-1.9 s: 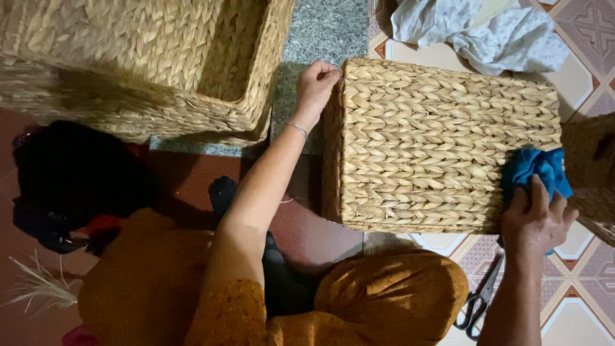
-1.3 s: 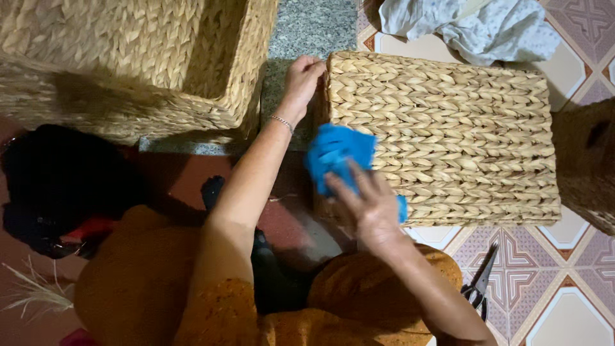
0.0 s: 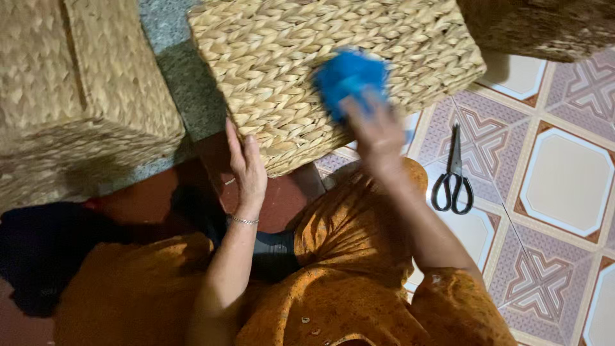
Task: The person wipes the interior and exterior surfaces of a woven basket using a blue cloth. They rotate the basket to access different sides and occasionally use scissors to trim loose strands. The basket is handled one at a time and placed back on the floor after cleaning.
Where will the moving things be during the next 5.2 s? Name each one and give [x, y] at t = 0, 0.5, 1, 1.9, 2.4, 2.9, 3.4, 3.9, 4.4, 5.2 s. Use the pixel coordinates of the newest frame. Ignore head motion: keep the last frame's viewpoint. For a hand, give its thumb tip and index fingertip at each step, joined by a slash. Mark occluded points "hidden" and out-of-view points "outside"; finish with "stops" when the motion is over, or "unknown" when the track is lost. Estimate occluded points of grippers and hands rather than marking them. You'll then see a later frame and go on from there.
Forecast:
blue cloth: [352, 83] [425, 63] [353, 118] [366, 115] [366, 115] [366, 115] [366, 115] [366, 115] [366, 115] [294, 78]
black-handled scissors: [454, 173] [454, 173] [454, 173] [454, 173] [439, 181] [461, 189] [438, 160] [423, 138] [450, 152] [466, 193]
woven rectangular basket: [332, 72] [328, 68] [329, 73] [334, 75] [325, 68] [308, 71] [302, 72] [308, 72] [314, 66] [314, 66]
left hand: [249, 138]/[230, 119] [240, 135]/[224, 114] [238, 137]/[222, 116] [234, 141]/[207, 114] [350, 126]/[392, 94] [322, 146]/[362, 124] [373, 96]/[377, 97] [377, 100]/[376, 102] [364, 85]/[367, 86] [280, 105]/[241, 76]
right hand: [362, 106]/[343, 96] [407, 79]/[400, 70] [337, 129]/[316, 123] [421, 144]/[423, 139] [435, 202]/[448, 191] [454, 197]/[464, 186] [438, 180]/[453, 152] [429, 162]/[436, 132] [446, 167]/[458, 145] [440, 156]/[450, 148]

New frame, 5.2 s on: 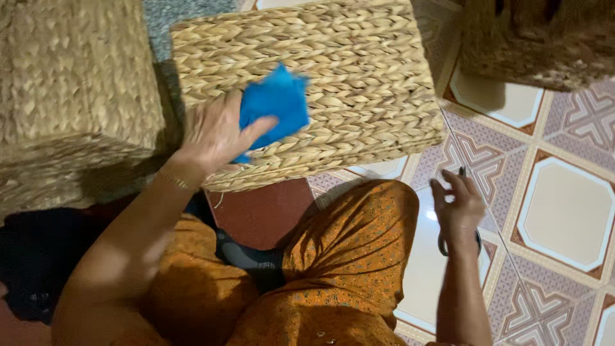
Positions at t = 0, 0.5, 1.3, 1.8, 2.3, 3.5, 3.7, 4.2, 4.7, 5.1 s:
blue cloth: [273, 108] [220, 114] [409, 42] [134, 46] [394, 15] [466, 185] [419, 189] [411, 155] [419, 163] [419, 157]
woven rectangular basket: [307, 91] [307, 91] [306, 84] [310, 85] [301, 92] [343, 89] [394, 72] [424, 58] [514, 37] [541, 27]
left hand: [274, 126]/[240, 98] [247, 115]/[244, 92] [245, 156]/[195, 107] [243, 157]/[194, 109] [237, 160]/[193, 116] [262, 150]/[237, 125] [326, 126]/[290, 108] [350, 121]/[327, 85] [466, 85]/[428, 53] [488, 76]/[456, 54]
right hand: [434, 182]/[444, 174] [236, 150]/[256, 95] [419, 65]/[450, 20] [197, 96]/[177, 55] [413, 36]/[412, 10] [429, 190]/[451, 182] [378, 201]/[397, 186] [371, 182]/[383, 171] [380, 193]/[387, 184] [388, 178]/[395, 166]

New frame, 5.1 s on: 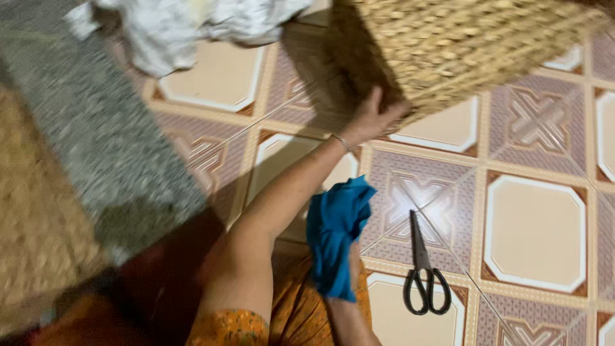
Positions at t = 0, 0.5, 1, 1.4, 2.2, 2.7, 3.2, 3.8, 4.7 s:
blue cloth: [338, 234] [301, 207] [285, 213] [277, 208] [274, 206] [227, 212] [207, 262] [272, 262] [250, 186]
woven rectangular basket: [452, 43] [308, 88] stops
woven rectangular basket: [34, 211] [34, 211] outside outside outside outside [66, 196] [179, 183] [179, 193]
left hand: [410, 105]/[378, 83] [128, 148]/[131, 133] [15, 227]/[6, 236] [47, 222]/[52, 224] outside outside outside [52, 265]/[57, 257] [116, 260]/[111, 243]
right hand: [333, 233]/[341, 214] [313, 205]/[313, 178] [303, 204]/[302, 177] [296, 198]/[295, 174] [294, 198]/[294, 175] [243, 210]/[249, 191] [196, 237]/[192, 214] [277, 243]/[275, 216] [279, 207]/[275, 165]

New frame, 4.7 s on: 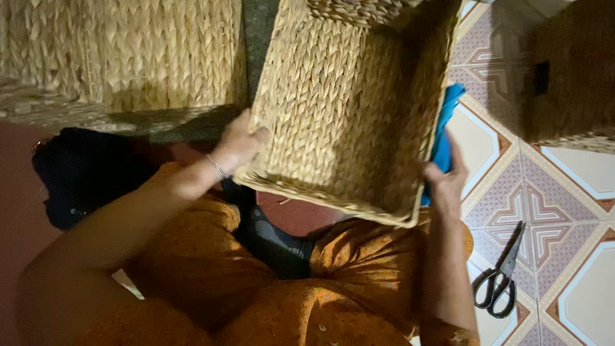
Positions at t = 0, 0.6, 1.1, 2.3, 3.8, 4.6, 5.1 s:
blue cloth: [443, 135] [461, 135] [466, 145] stops
black-handled scissors: [503, 272] [503, 272] [506, 251] [563, 247] [289, 77] [287, 81] [294, 85]
woven rectangular basket: [351, 106] [359, 119] [351, 132] [360, 121] [362, 114] [360, 119] [361, 120]
left hand: [267, 132]/[261, 115] [288, 61]/[281, 68] [274, 76]/[283, 59] [279, 95]/[250, 68] [282, 141]/[275, 92] [280, 143]/[275, 96] [277, 143]/[272, 100]
right hand: [428, 166]/[445, 128] [444, 150]/[460, 133] [490, 268]/[505, 263] [581, 268]/[568, 254] [300, 86]/[299, 119] [284, 84]/[282, 113] [290, 86]/[287, 113]

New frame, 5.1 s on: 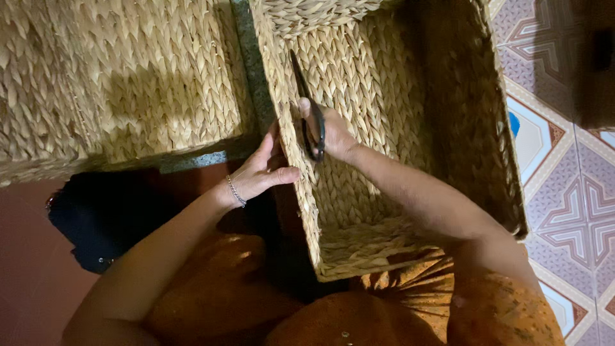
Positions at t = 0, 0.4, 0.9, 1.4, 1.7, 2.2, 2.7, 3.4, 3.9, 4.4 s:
blue cloth: [514, 125] [514, 125] [514, 125] [514, 125] [514, 125] [505, 131] [506, 150] outside [525, 37] outside
black-handled scissors: [308, 110] [372, 131] [606, 232] [547, 250] [563, 266] stops
woven rectangular basket: [389, 133] [382, 124] [386, 134] [383, 148] [390, 155] [399, 182] [383, 167] [457, 120] [476, 18] [459, 36]
left hand: [296, 175]/[281, 118] [299, 169]/[279, 113] [300, 153]/[267, 115] [297, 170]/[273, 130] [297, 188]/[283, 160] [312, 222]/[300, 197] [390, 240]/[377, 242] [541, 29]/[515, 27] [434, 29]/[372, 72] [420, 67]/[369, 109]
right hand: [301, 103]/[299, 127] [354, 144]/[366, 118] [562, 230]/[589, 225] [527, 252]/[550, 252] [539, 215]/[549, 205] [476, 157]/[488, 137] [495, 165]/[529, 150] [542, 151]/outside [508, 128]/[533, 89] [605, 89]/outside

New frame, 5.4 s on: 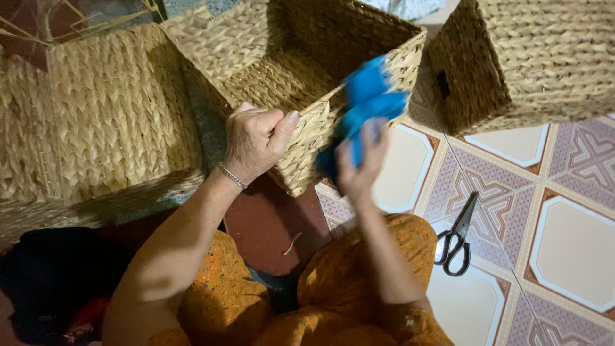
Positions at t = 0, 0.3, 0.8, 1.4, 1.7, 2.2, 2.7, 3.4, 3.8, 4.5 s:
blue cloth: [363, 113] [315, 164] [363, 166] [414, 142] [367, 137] [358, 152] [287, 193] [427, 155] [455, 147] [396, 152]
woven rectangular basket: [293, 72] [291, 77] [286, 100] [286, 107] [297, 115] [288, 113] [297, 108] [332, 109] [347, 113] [321, 121]
left hand: [295, 113]/[276, 138] [295, 129]/[275, 149] [306, 190]/[293, 191] [254, 146]/[223, 128] [254, 147]/[242, 142] [248, 154]/[246, 141] [249, 155]/[252, 141] [330, 189]/[334, 188] [277, 169]/[268, 168] [295, 194]/[280, 197]
right hand: [341, 145]/[355, 123] [316, 176]/[319, 169] [352, 167]/[372, 156] [400, 159]/[416, 151] [364, 156]/[361, 133] [375, 170]/[370, 141] [289, 216]/[279, 192] [426, 172]/[424, 160] [447, 154]/[457, 138] [399, 163]/[408, 147]

